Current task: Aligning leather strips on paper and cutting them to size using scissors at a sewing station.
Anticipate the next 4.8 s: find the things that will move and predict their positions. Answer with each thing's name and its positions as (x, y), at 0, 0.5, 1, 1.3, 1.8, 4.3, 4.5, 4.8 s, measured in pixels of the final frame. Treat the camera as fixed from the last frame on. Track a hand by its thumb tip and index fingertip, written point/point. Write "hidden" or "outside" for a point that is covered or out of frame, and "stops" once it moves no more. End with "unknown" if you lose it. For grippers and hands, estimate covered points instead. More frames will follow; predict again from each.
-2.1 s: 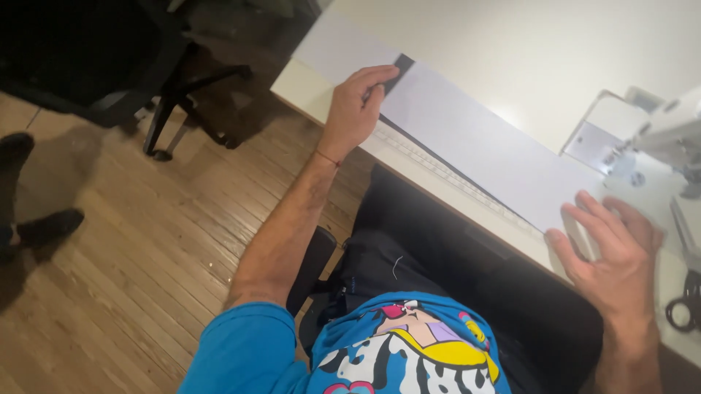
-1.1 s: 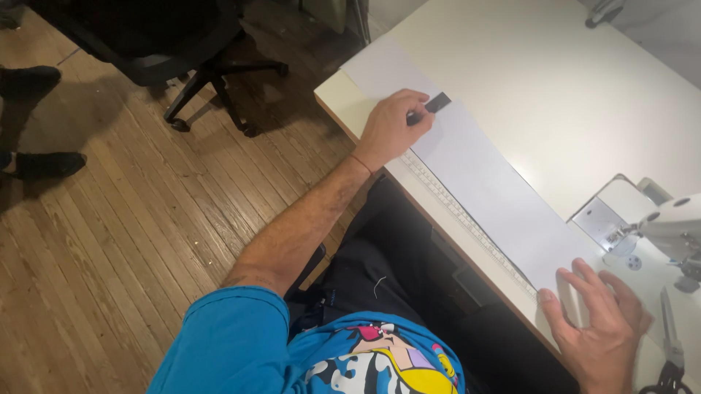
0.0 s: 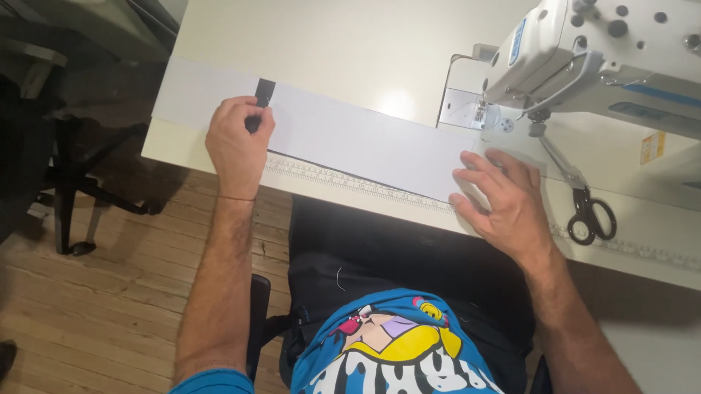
white and black leather strip: (334, 134) (329, 127) (330, 124) (335, 118) (335, 108) (346, 100) (346, 113) (337, 111)
left hand: (267, 111)/(263, 117) (411, 184)/(427, 146) (429, 189)/(453, 163) (441, 178)/(463, 150) (445, 167)/(467, 138) (470, 138)/(486, 113) (471, 152)/(485, 119) (475, 155)/(487, 121)
right hand: (452, 196)/(457, 175) (454, 196)/(460, 174) (454, 201)/(462, 174) (472, 185)/(473, 157) (478, 172)/(479, 149) unknown

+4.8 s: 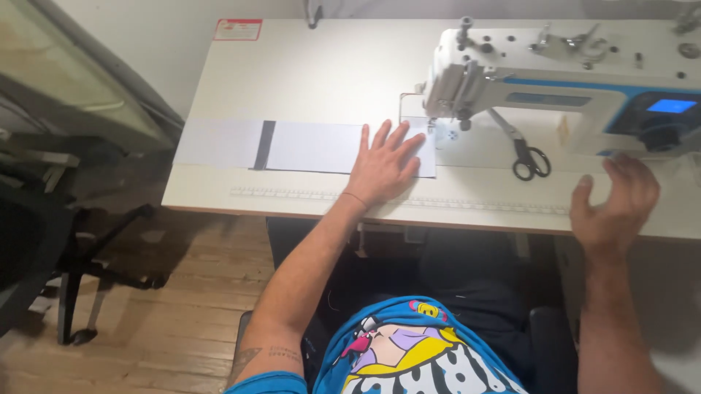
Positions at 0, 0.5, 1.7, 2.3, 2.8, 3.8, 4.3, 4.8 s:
white and black leather strip: (309, 147) (312, 146) (317, 140) (318, 137) (319, 130) (323, 122) stops
left hand: (420, 161)/(424, 136) (418, 160)/(414, 129) (426, 163)/(414, 124) (429, 160)/(417, 118) (430, 153)/(417, 111) (425, 141)/(411, 107) (396, 142)/(388, 114) (395, 140)/(387, 108)
right hand: (591, 178)/(605, 163) (599, 178)/(607, 166) (592, 177)/(589, 172) (594, 172)/(597, 166) (594, 172)/(598, 166) (599, 175)/(593, 175) stops

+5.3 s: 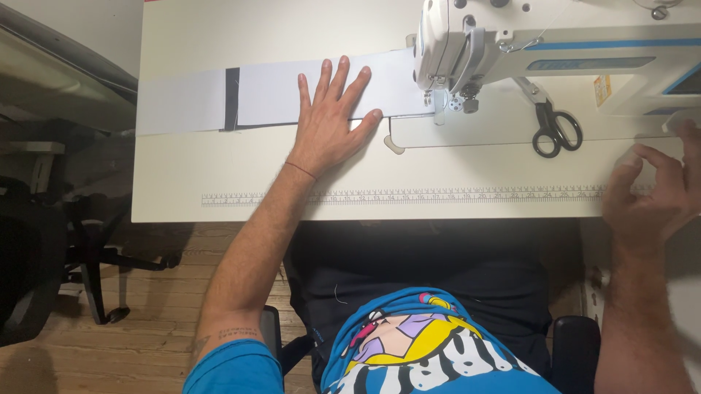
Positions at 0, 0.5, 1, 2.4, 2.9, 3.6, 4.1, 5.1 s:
white and black leather strip: (280, 94) (281, 79) (281, 78) (275, 89) (266, 147) (275, 178) (303, 196) (329, 186)
black-handled scissors: (543, 107) (543, 107) (543, 107) (543, 107) (543, 100) (471, 178) (416, 144) (406, 142)
left hand: (377, 112)/(368, 68) (377, 100)/(368, 56) (378, 101)/(371, 58) (375, 97)/(357, 55) (353, 119)/(331, 84) (353, 129)/(314, 105) (370, 146)/(322, 141) (339, 74)/(331, 76)
right hand: (641, 160)/(638, 148) (641, 158)/(641, 149) (651, 158)/(638, 167) (590, 160)/(589, 157) (551, 135)/(566, 126) (484, 208)/(476, 214) (436, 136)/(420, 180) (427, 141)/(412, 185)

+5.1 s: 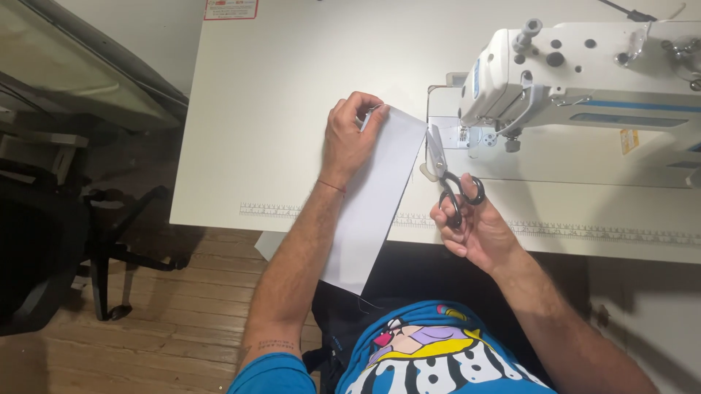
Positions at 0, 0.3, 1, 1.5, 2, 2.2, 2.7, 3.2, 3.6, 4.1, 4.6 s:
white and black leather strip: (367, 208) (370, 208) (361, 210) (361, 271) (319, 375) outside outside outside outside outside outside
black-handled scissors: (446, 175) (449, 177) (453, 196) (410, 157) (297, 323) (285, 388) outside outside outside (278, 213) (325, 126)
left hand: (389, 107)/(380, 108) (389, 107)/(380, 106) (362, 120)/(371, 106) (320, 195)/(324, 180) (219, 335)/(224, 317) (193, 386)/(194, 372) outside outside outside outside outside
right hand: (466, 176)/(448, 215) (470, 177)/(450, 213) (465, 209)/(483, 241) (429, 198)/(430, 207) (330, 336)/(364, 335) (317, 389)/(355, 377) outside outside outside (308, 228)/(316, 210) (344, 105)/(343, 71)

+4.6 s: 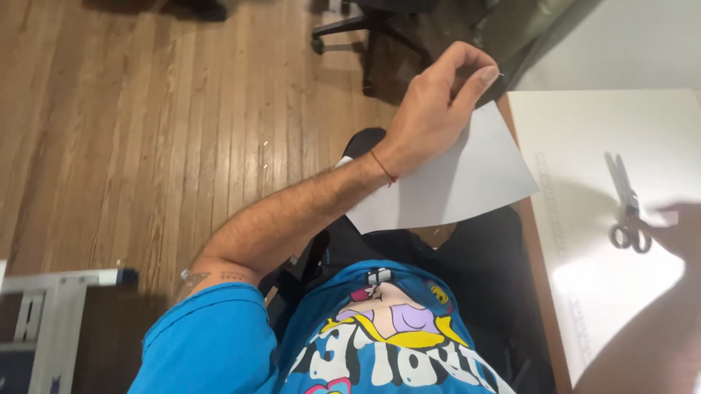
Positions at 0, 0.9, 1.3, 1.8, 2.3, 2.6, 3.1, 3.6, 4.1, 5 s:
white and black leather strip: (444, 181) (594, 300) (569, 290) (588, 274) (590, 304) (597, 307) (587, 304) (608, 295) (613, 286) (625, 274)
left hand: (490, 73)/(492, 75) (516, 242)/(512, 229) (591, 273)/(574, 258) (620, 189)/(607, 155) (576, 136)/(611, 113) (588, 371)/(624, 380) outside (596, 380)/outside (637, 385)/(653, 391) (643, 366)/(665, 374)
right hand: (629, 217)/(658, 211) (679, 377)/(672, 372) (532, 331)/(615, 331) outside outside outside outside outside (632, 393)/(668, 393) (652, 378)/(672, 382)

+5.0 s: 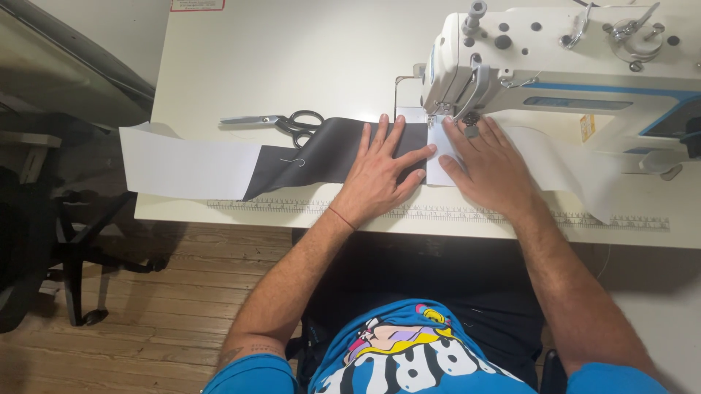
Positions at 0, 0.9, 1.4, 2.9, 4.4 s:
white and black leather strip: (345, 151) (346, 157) (344, 156) (350, 150) (352, 138)
left hand: (425, 172)/(436, 148) (446, 166)/(392, 131) (452, 171)/(383, 126) (453, 169)/(385, 122) (454, 158)/(386, 108)
right hand: (439, 160)/(449, 129) (443, 163)/(450, 129) (608, 168)/(615, 156) (622, 177)/(621, 175) (622, 180)/(650, 164)

